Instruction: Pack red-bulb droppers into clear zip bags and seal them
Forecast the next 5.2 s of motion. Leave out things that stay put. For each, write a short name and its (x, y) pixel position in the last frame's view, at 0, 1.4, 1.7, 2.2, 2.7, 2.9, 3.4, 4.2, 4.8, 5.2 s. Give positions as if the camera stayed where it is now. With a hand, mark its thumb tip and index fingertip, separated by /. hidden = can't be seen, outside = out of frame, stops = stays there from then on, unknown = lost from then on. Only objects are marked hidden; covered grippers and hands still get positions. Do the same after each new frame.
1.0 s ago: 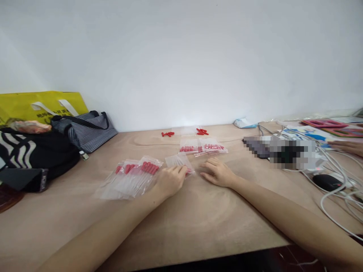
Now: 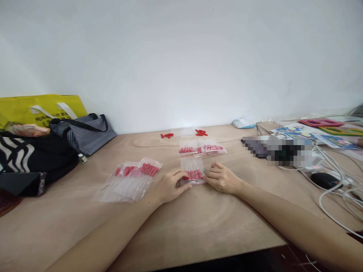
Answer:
clear zip bag of red-bulb droppers: (192, 170) (190, 167) (188, 164) (188, 166) (187, 167) (186, 166) (185, 165) stops
left hand: (189, 185)/(189, 179) (182, 180)/(184, 180) (180, 179)/(185, 178) (179, 178)/(182, 179) (180, 176)/(182, 177) (181, 176)/(183, 177) (182, 176)/(185, 177) (180, 174)/(182, 175) (182, 174)/(184, 174) (184, 176)/(186, 176)
right hand: (207, 179)/(206, 181) (197, 175)/(197, 177) (186, 176)/(187, 178) (193, 175)/(195, 178) (196, 175)/(196, 176) (199, 173)/(199, 175) (191, 174)/(190, 175) (195, 172)/(196, 173) (192, 172)/(192, 173) (190, 174)/(192, 175)

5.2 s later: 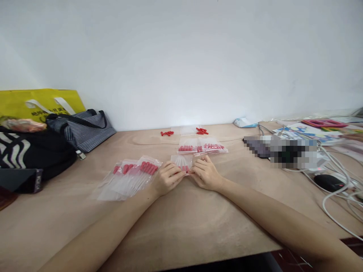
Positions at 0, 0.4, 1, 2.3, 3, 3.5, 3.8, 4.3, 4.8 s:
clear zip bag of red-bulb droppers: (182, 163) (183, 164) (184, 164) (183, 166) (172, 157) (168, 146) stops
clear zip bag of red-bulb droppers: (140, 178) (140, 178) (140, 178) (140, 178) (140, 178) (140, 178) (140, 177) (146, 168) (189, 152)
left hand: (184, 175)/(186, 175) (182, 175)/(184, 174) (180, 174)/(182, 174) (182, 178)/(179, 180) (171, 164)/(169, 162) (167, 149)/(162, 143) (148, 158)/(140, 158) (156, 149)/(152, 150) (179, 146)/(174, 148)
right hand: (190, 173)/(192, 174) (192, 172)/(194, 174) (193, 170)/(193, 172) (192, 174)/(198, 175) (194, 184)/(199, 176) (196, 177)/(200, 175) (195, 177)/(199, 176) (193, 170)/(196, 170) (197, 158)/(195, 154)

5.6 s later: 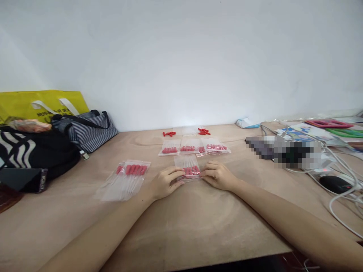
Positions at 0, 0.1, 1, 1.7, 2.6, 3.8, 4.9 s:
left hand: (183, 182)/(187, 175) (183, 181)/(184, 183) (179, 176)/(180, 178) (194, 175)/(194, 176) (191, 174)/(192, 176) (183, 174)/(184, 176) (180, 175)/(182, 178)
right hand: (202, 177)/(201, 178) (202, 177)/(202, 177) (200, 173)/(204, 176) (197, 175)/(200, 175) (196, 174)/(198, 175) (190, 173)/(191, 173) (200, 170)/(204, 172)

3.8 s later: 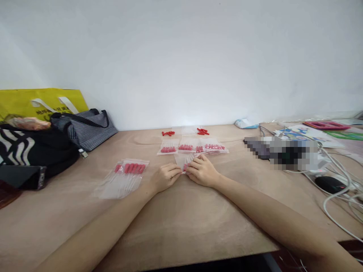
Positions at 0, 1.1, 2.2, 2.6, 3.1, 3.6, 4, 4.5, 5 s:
clear zip bag of red-bulb droppers: (186, 162) (186, 163) (177, 170) (171, 142) (173, 146) stops
clear zip bag of red-bulb droppers: (128, 178) (128, 178) (128, 178) (128, 178) (128, 179) (127, 179) (150, 166) (195, 163) (187, 167)
left hand: (180, 173)/(182, 175) (177, 174)/(180, 177) (178, 172)/(169, 159) (170, 144)/(166, 139) (152, 156)/(151, 155) (134, 165)/(127, 159) (154, 152)/(152, 150) (189, 168)/(189, 170) (181, 177)/(182, 177)
right hand: (188, 172)/(189, 172) (198, 169)/(202, 171) (190, 185)/(190, 184) (192, 183)/(191, 181) (194, 181)/(193, 179) (195, 181)/(194, 180) (197, 172)/(196, 167) (202, 170)/(197, 162) (199, 174)/(200, 176)

